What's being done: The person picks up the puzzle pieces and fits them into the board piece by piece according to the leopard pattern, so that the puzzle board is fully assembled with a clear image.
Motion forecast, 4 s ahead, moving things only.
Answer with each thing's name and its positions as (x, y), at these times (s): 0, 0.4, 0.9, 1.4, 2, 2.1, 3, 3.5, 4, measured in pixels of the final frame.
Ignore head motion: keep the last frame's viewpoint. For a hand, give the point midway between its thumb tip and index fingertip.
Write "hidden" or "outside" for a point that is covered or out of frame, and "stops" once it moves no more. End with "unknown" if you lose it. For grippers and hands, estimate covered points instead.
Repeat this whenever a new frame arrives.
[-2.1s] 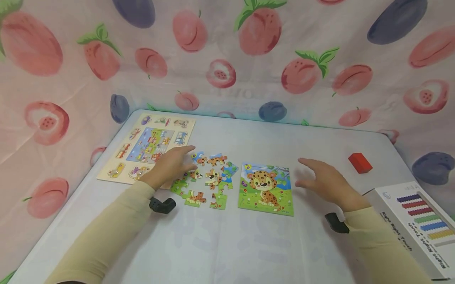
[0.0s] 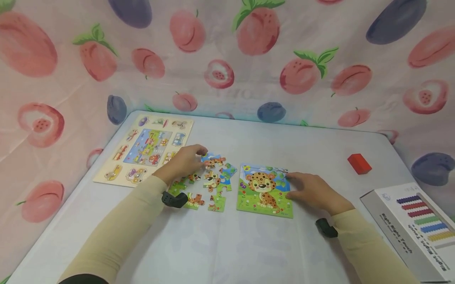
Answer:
blue sky corner puzzle piece with leopard ear: (208, 159) (224, 163) (239, 169) (247, 172) (248, 172) stops
left hand: (208, 158) (224, 162) (239, 168) (247, 171) (249, 172) (249, 172) (254, 173) stops

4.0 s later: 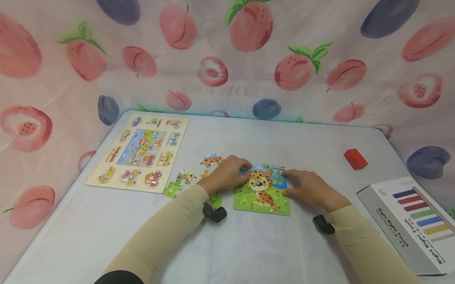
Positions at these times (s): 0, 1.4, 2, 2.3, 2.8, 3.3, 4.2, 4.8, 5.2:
left hand: (252, 173) (255, 173) (254, 173) (254, 174) (254, 174) (243, 166) (213, 159) (210, 157) (209, 156)

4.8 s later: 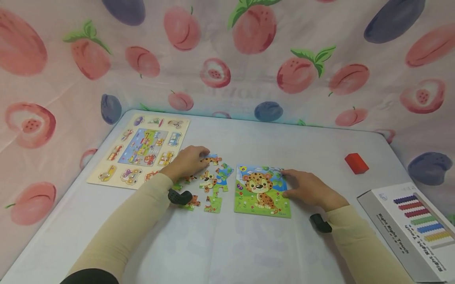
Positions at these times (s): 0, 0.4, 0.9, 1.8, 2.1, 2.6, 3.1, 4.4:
orange leopard forehead puzzle piece: (212, 159) (212, 157) (212, 154) (235, 161) (244, 166) (253, 171) (258, 173) (260, 173)
left hand: (211, 158) (210, 156) (210, 154) (233, 161) (241, 164) (251, 169) (257, 172) (260, 175)

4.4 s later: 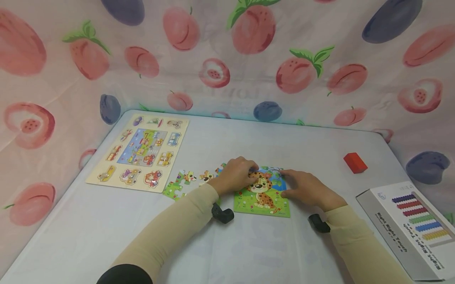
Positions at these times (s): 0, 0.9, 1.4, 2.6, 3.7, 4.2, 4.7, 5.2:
left hand: (260, 174) (259, 175) (259, 175) (247, 168) (229, 169) (226, 167) (222, 167) (221, 167)

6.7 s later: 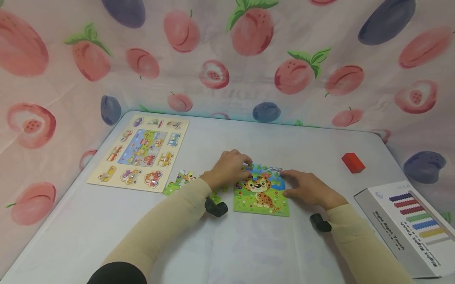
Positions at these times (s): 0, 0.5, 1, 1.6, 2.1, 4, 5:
blue corner puzzle piece with green leaves: (255, 170) (266, 173) (273, 174) stops
left hand: (253, 168) (263, 172) (269, 174) (271, 173) (269, 174) (272, 173) (261, 169)

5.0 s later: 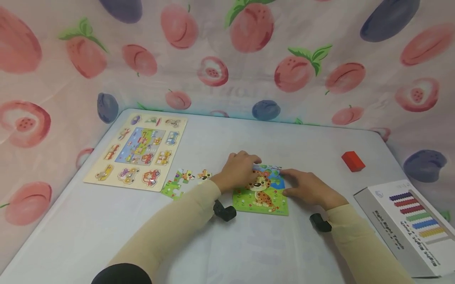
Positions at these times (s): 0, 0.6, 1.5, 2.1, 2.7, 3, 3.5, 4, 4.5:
green puzzle piece with leopard cheek: (183, 175) (183, 175) (183, 175) (183, 175) (184, 175) (184, 174) (187, 173) (194, 169) (211, 177)
left hand: (261, 168) (234, 164) (206, 172) (189, 172) (184, 173) (182, 173) (184, 173) (192, 170) (211, 179)

